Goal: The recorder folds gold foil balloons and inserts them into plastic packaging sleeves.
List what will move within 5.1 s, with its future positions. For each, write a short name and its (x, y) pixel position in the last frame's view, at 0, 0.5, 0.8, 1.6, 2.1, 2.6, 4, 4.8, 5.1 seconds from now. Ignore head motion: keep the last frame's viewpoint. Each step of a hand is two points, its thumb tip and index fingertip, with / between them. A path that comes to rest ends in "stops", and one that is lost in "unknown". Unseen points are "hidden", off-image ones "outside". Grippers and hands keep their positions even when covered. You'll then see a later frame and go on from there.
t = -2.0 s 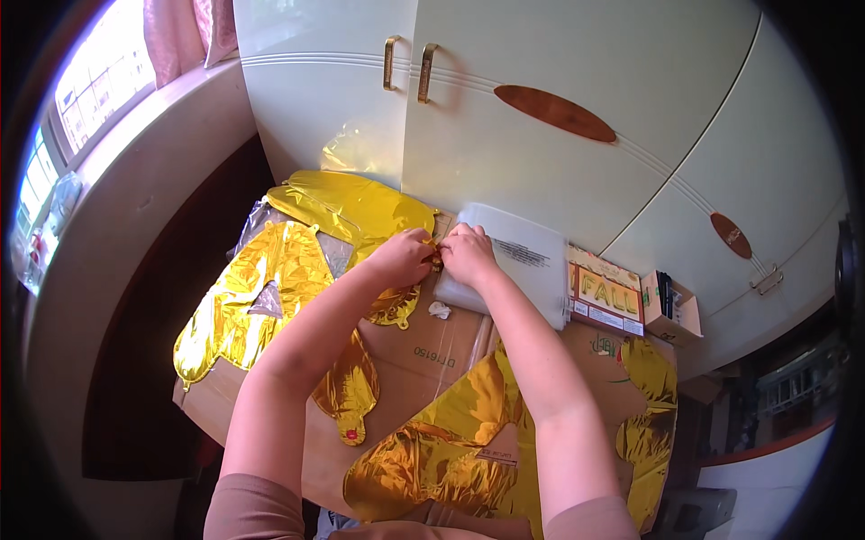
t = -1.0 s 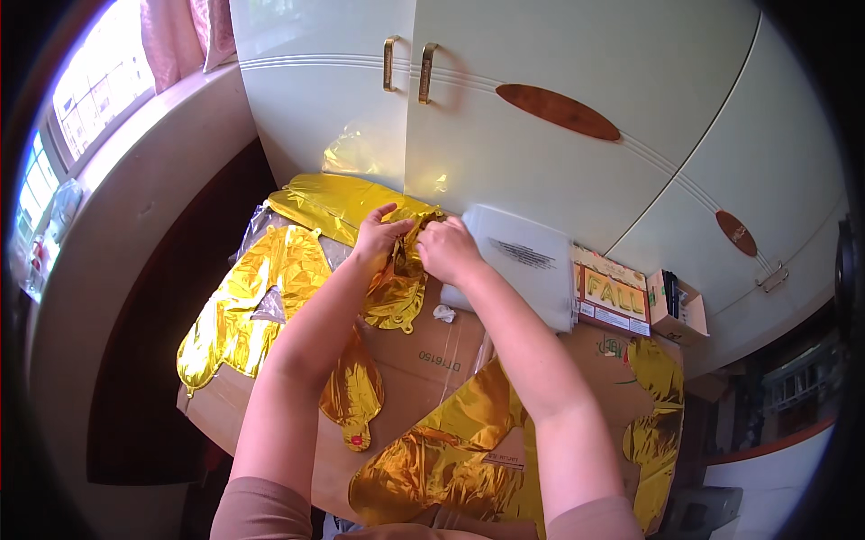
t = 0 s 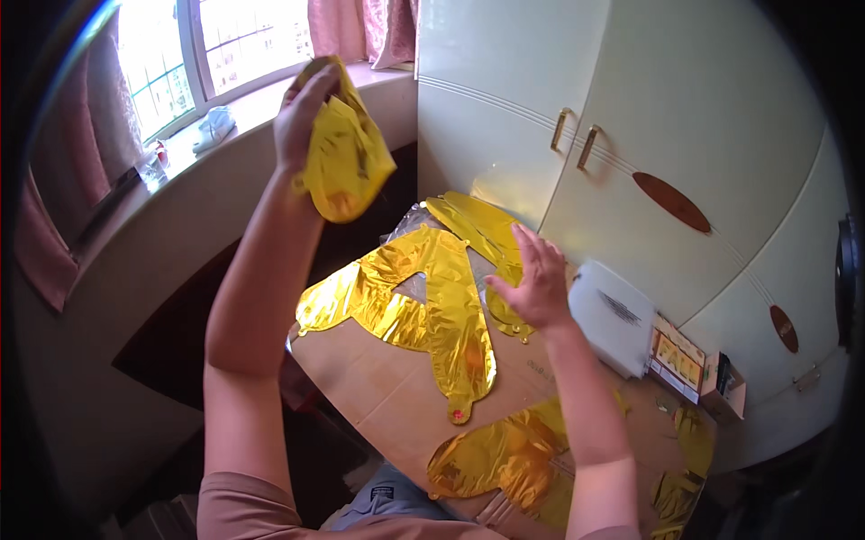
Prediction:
gold foil letter L balloon: (345, 148) (631, 411) (617, 504) (580, 454) (580, 461) (581, 457) (600, 456) stops
gold foil letter F balloon: (683, 479) (683, 479) (683, 479) (683, 479) (683, 479) (683, 479) (683, 479) (681, 483) (702, 471)
left hand: (327, 68)/(326, 70) (541, 321)/(520, 240) (573, 509)/(580, 504) (525, 476)/(540, 443) (535, 484)/(546, 447) (532, 479)/(545, 454) outside outside/(667, 529) (718, 480)/(712, 480)
right hand: (492, 279)/(519, 227) (674, 386)/(681, 355) (696, 428)/(696, 418) (647, 425)/(648, 419) (643, 428)/(647, 421) (654, 427)/(656, 422) outside (673, 533)/(671, 539) (663, 527)/(673, 522)

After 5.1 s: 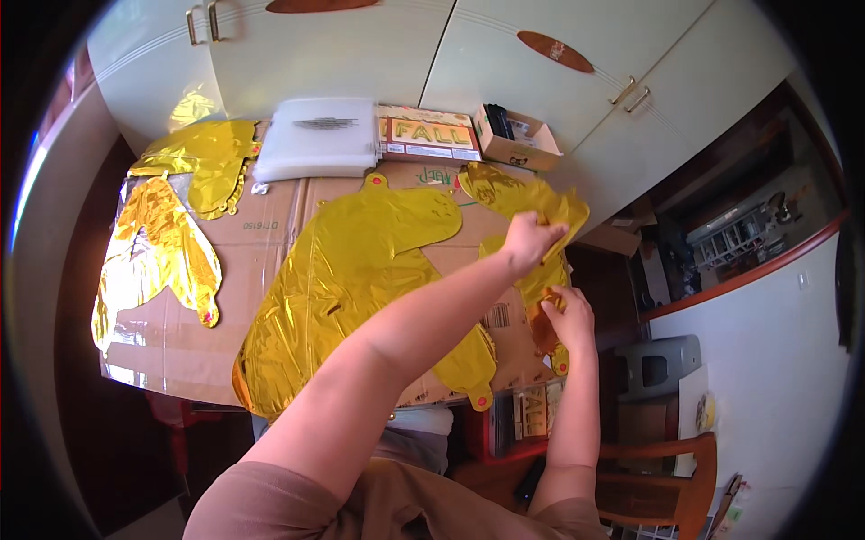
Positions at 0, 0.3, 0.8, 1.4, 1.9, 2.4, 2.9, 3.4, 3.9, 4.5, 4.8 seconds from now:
gold foil letter F balloon: (541, 223) (501, 94) (396, 25) (294, 272) (363, 324) (384, 305) (381, 303) (353, 309) stops
left hand: (566, 221)/(559, 225) (492, 25)/(479, 34) outside (146, 363)/(146, 325) (358, 463)/(367, 465) (342, 458)/(352, 452) (272, 422)/(274, 422) (245, 398)/(239, 385) (264, 386)/(259, 386) (266, 382)/(234, 344) (267, 380)/(233, 336)
right hand: (547, 300)/(556, 290) (543, 298)/(553, 286) (505, 220)/(512, 213) (462, 194)/(450, 192) (391, 199)/(395, 194) (370, 199)/(375, 193) (370, 197)/(374, 188) (361, 262)/(362, 238) (365, 299)/(366, 273) stops

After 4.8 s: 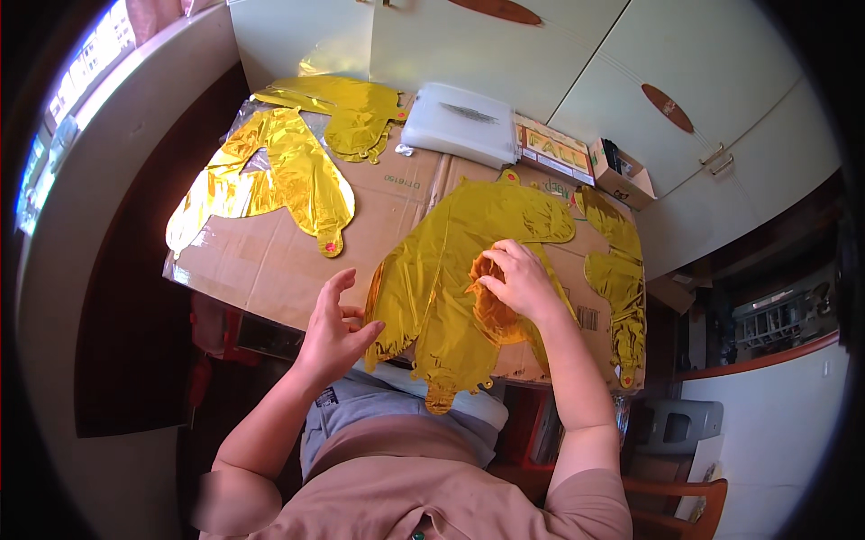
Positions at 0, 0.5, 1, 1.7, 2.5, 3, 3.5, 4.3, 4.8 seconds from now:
gold foil letter A balloon: (406, 290) (420, 284) (432, 291) (443, 290) (447, 295) (449, 291) (448, 293) stops
left hand: (378, 324)/(352, 273) (409, 318)/(399, 266) (413, 288)/(409, 253) (437, 300)/(451, 272) (438, 310)/(453, 278) (441, 315)/(455, 278) unknown
right hand: (484, 279)/(488, 256) (483, 278)/(487, 255) (482, 279)/(485, 256) (483, 278)/(486, 254) (460, 207)/(454, 203) (448, 212)/(453, 195) (446, 215)/(445, 199) stops

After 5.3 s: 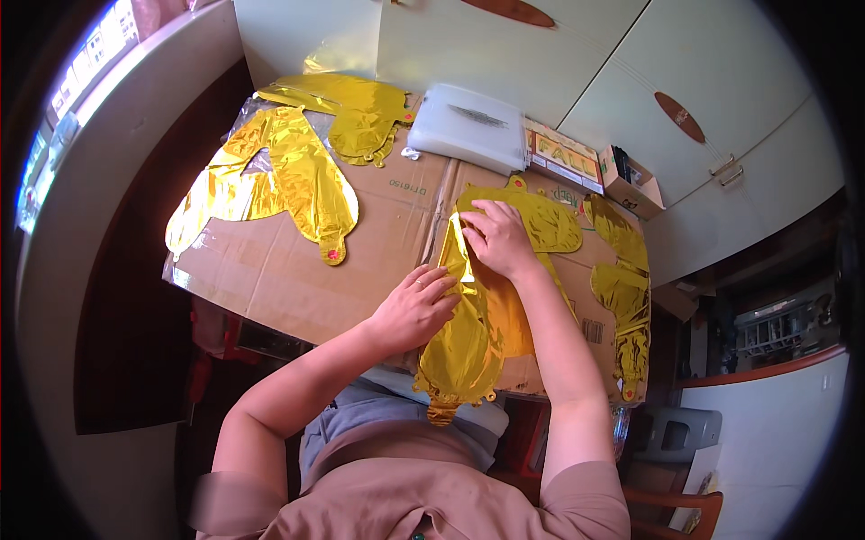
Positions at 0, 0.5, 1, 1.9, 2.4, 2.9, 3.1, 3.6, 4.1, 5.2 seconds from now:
right hand: (468, 227)/(466, 215) (462, 227)/(459, 215) (459, 228)/(456, 211) (458, 211)/(461, 200) (476, 195)/(481, 183) (467, 200)/(477, 191) (465, 201)/(477, 191) (465, 205)/(477, 195) (472, 202)/(479, 189) (469, 215)/(472, 204)

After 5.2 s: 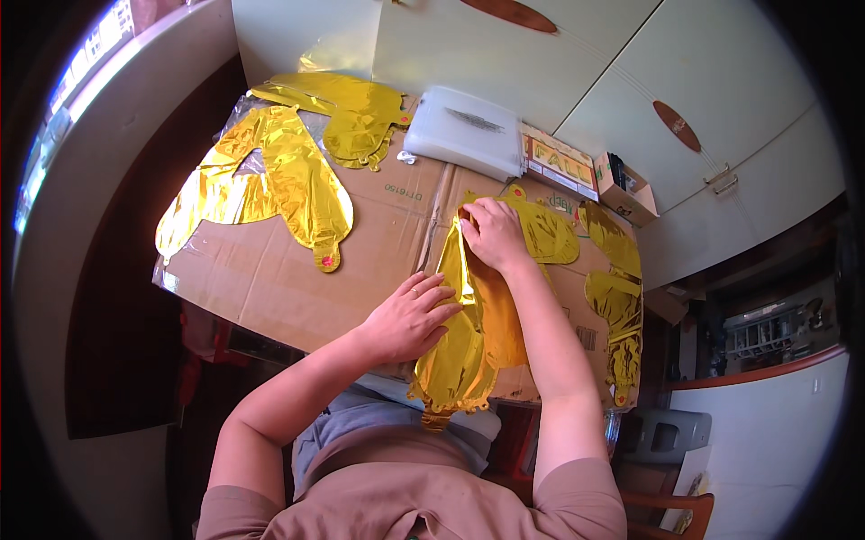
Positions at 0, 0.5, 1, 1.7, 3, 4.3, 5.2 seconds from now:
right hand: (463, 221)/(466, 210) (455, 228)/(455, 219) (454, 228)/(457, 219) (475, 238)/(475, 223) (537, 250)/(533, 253) (451, 231)/(453, 219) (446, 232)/(451, 220)

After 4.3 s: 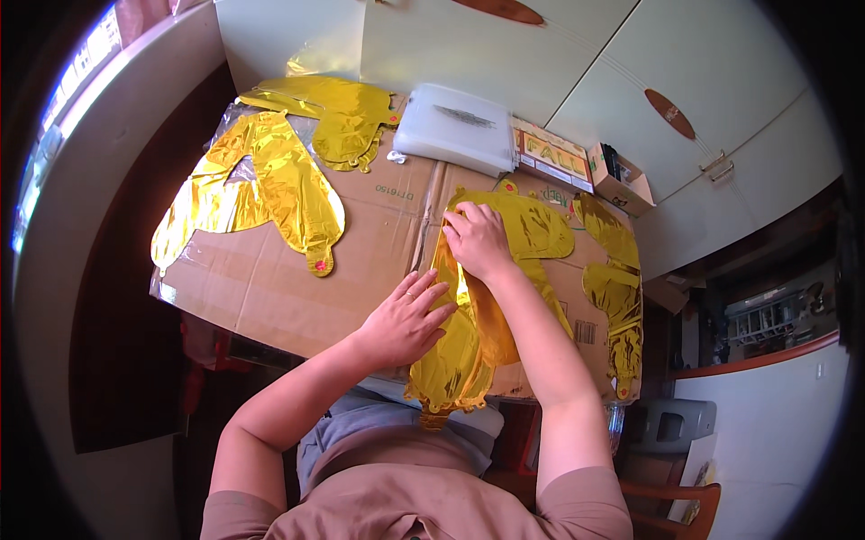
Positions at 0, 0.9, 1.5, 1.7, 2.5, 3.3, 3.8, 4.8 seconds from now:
gold foil letter L balloon: (507, 197) (507, 197) (507, 197) (507, 197) (507, 197) (507, 197) (507, 197) (489, 255)
gold foil letter A balloon: (446, 310) (437, 319) (443, 314) (443, 310) (441, 311) (526, 323) (535, 325) (532, 327)
left hand: (440, 333)/(454, 303) (403, 429)/(425, 384) (437, 301)/(443, 285) (437, 304)/(444, 285) (438, 303)/(444, 287) (440, 295)/(448, 278) (446, 274)/(451, 260) (445, 312)/(454, 261)
right hand: (444, 229)/(446, 216) (439, 230)/(444, 218) (438, 228)/(446, 218) (441, 231)/(453, 210) (446, 205)/(477, 180) (444, 342)/(449, 317) (440, 342)/(446, 319) (549, 221)/(561, 230)

